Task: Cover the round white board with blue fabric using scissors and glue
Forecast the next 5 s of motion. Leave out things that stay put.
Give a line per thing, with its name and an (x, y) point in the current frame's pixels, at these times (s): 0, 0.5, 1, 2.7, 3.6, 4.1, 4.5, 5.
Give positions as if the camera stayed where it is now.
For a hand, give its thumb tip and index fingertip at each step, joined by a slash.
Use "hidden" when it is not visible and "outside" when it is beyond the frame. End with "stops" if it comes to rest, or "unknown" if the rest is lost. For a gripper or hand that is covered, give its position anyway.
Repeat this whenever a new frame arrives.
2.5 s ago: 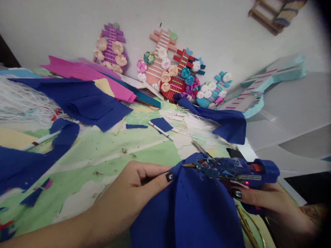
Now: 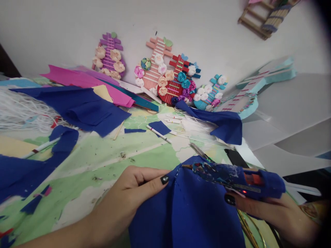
blue hot glue gun: (239, 180) (241, 183) (238, 166) (274, 176) (294, 247) stops
round board covered with blue fabric: (195, 212) (198, 213) (201, 220) (193, 216) (193, 220) (191, 212) (192, 210) (193, 207)
left hand: (178, 181)/(186, 172) (176, 181)/(184, 170) (173, 181)/(180, 173) (171, 176)/(177, 168) (171, 179)/(171, 165) (170, 178)/(172, 168) (168, 176)/(172, 170) (169, 176)/(176, 167)
right hand: (230, 198)/(219, 174) (231, 197)/(223, 173) (229, 181)/(218, 166) (257, 194)/(243, 174) (252, 205)/(247, 184) (179, 172)/(170, 160) (184, 172)/(171, 163) (185, 170)/(174, 161)

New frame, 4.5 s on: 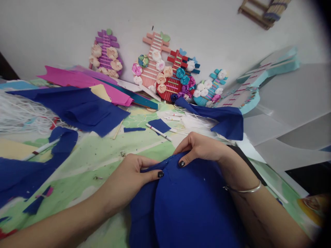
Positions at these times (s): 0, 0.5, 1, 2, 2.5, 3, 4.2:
round board covered with blue fabric: (192, 207) (194, 204) (194, 204) (194, 204) (195, 205) (185, 202) (183, 208)
left hand: (168, 174)/(172, 167) (169, 174)/(176, 164) (164, 175)/(176, 167) (159, 175)/(176, 168) (162, 173)/(171, 163) (163, 161)/(162, 154) (159, 161)/(160, 156)
right hand: (184, 169)/(171, 160) (185, 168)/(174, 158) (185, 167)/(173, 156) (184, 166)/(170, 154) (184, 165)/(166, 151) (184, 156)/(172, 145) (170, 162)/(165, 152)

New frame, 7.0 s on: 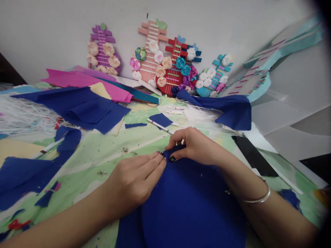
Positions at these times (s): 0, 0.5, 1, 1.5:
left hand: (159, 173)/(170, 165) (158, 174)/(170, 165) (160, 173)/(169, 166) (161, 155)/(160, 160)
right hand: (171, 157)/(168, 152) (171, 158)/(174, 151) (172, 158)/(173, 150) (176, 153)/(174, 146)

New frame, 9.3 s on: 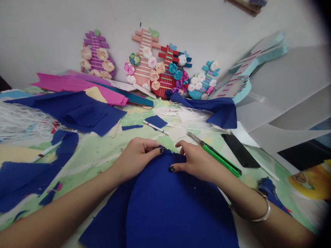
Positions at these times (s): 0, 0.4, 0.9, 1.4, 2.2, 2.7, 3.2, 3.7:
left hand: (164, 149)/(169, 156) (164, 166)/(174, 168) (168, 156)/(172, 149) (172, 157)/(172, 160) (153, 163)/(156, 150) (156, 150)/(149, 160) (157, 161)/(148, 164) (154, 158)/(138, 162)
right hand: (170, 168)/(175, 148) (172, 168)/(175, 150) (171, 169)/(176, 150) (170, 169)/(176, 150) (172, 167)/(176, 152) (166, 157)/(161, 149) (168, 149)/(162, 151) (169, 150)/(164, 152)

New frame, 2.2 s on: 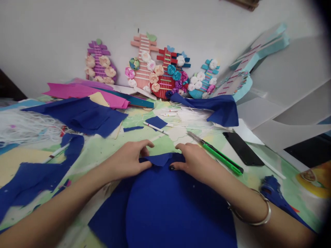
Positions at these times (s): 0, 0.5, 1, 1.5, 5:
blue hot glue gun: (274, 193) (274, 193) (274, 193) (274, 193) (222, 167)
round board covered with blue fabric: (177, 210) (175, 208) (174, 207) (173, 207) (157, 206)
left hand: (152, 162)/(156, 149) (155, 149)/(149, 159) (155, 159)/(147, 163) (152, 157)/(137, 161) (156, 140)/(147, 158)
right hand: (171, 166)/(176, 151) (165, 156)/(160, 149) (166, 148)/(161, 150) (167, 149)/(162, 151) (196, 191)/(197, 196)

